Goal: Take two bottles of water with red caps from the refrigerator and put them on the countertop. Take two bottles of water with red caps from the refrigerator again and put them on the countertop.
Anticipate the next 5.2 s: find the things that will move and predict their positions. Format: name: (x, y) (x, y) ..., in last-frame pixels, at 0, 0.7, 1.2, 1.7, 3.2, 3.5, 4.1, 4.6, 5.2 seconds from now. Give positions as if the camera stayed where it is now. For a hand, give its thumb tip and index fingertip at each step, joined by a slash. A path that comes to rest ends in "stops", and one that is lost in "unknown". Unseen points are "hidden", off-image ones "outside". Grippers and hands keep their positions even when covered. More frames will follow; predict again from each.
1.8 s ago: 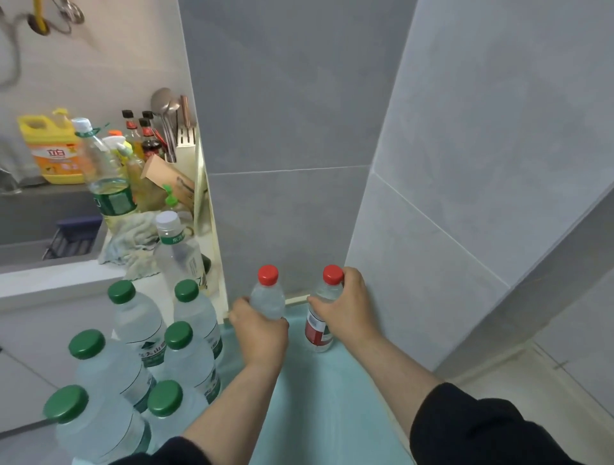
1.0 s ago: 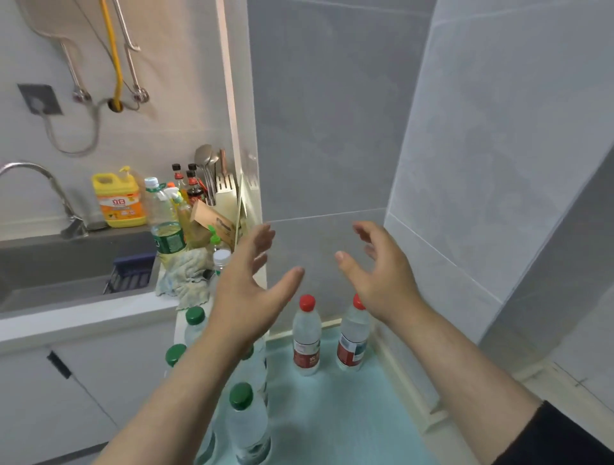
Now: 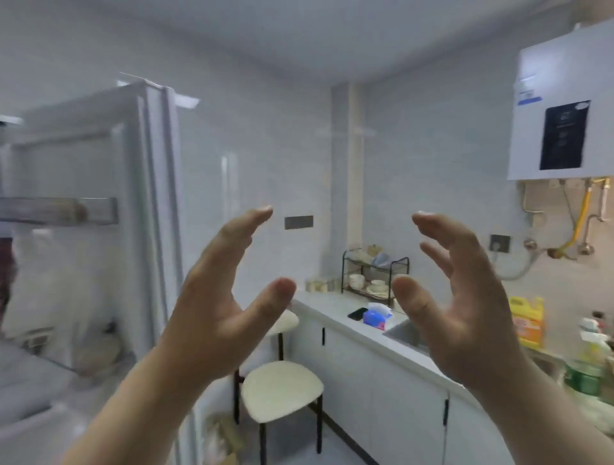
red-capped water bottle: hidden outside outside outside outside outside outside outside (211, 325)
red-capped water bottle: hidden outside outside outside outside outside outside outside (139, 443)
left hand: (286, 267)/(270, 206) outside outside outside outside outside outside outside (209, 404)/(243, 330)
right hand: (398, 272)/(413, 217) outside outside outside outside outside outside outside (174, 348)/(276, 270)

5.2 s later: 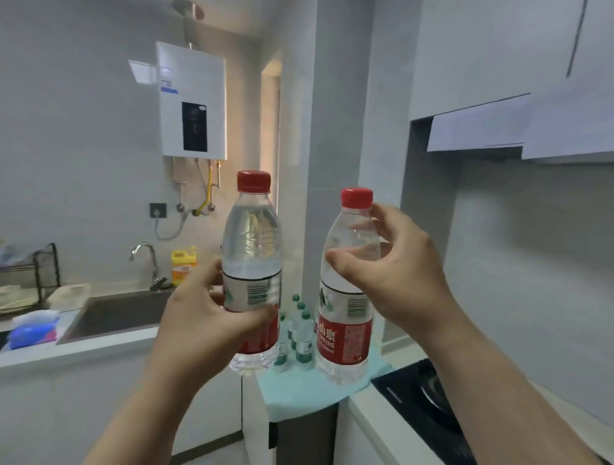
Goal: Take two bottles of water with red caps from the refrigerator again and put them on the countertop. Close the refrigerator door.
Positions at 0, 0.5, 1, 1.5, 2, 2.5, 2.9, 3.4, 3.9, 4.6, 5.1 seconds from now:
red-capped water bottle: (252, 272) (335, 274) (347, 287) (342, 316) (333, 322) (338, 311) (338, 311) hidden hidden hidden hidden
red-capped water bottle: (348, 287) (387, 274) (376, 283) (363, 309) (354, 315) (353, 318) (353, 318) hidden hidden hidden hidden
left hand: (280, 315)/(258, 271) (348, 289)/(338, 266) (359, 295)/(346, 285) (349, 325)/(341, 317) (341, 333)/(335, 317) (334, 287)/(320, 276) (295, 239)/(284, 221) (270, 221)/(247, 194) (36, 289)/outside unknown
right hand: (328, 252)/(350, 204) (375, 257)/(388, 237) (368, 278)/(373, 267) (355, 306)/(359, 299) (347, 316)/(351, 306) (346, 282)/(350, 273) (320, 237)/(322, 224) (282, 221)/(277, 201) (92, 251)/(59, 185) outside unknown

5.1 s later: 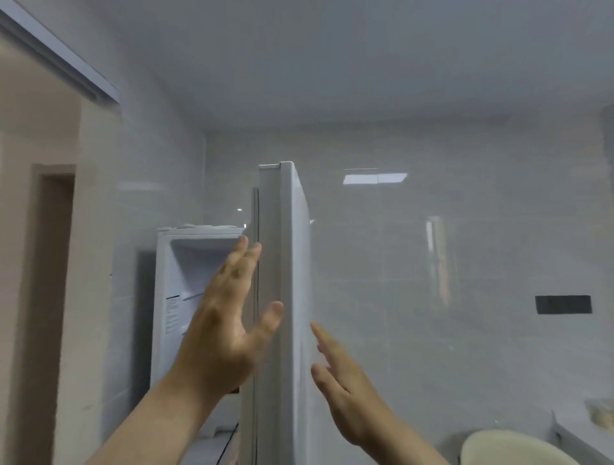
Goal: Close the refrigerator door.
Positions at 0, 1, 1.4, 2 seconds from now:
white refrigerator door: (281, 321) (243, 314) (250, 314) (260, 313)
left hand: (279, 305)/(263, 244) (160, 320)/(129, 275) (166, 319)/(143, 278) (173, 315)/(157, 279)
right hand: (312, 362)/(311, 322) (188, 328)/(202, 292) (200, 323)/(216, 290) (212, 323)/(221, 290)

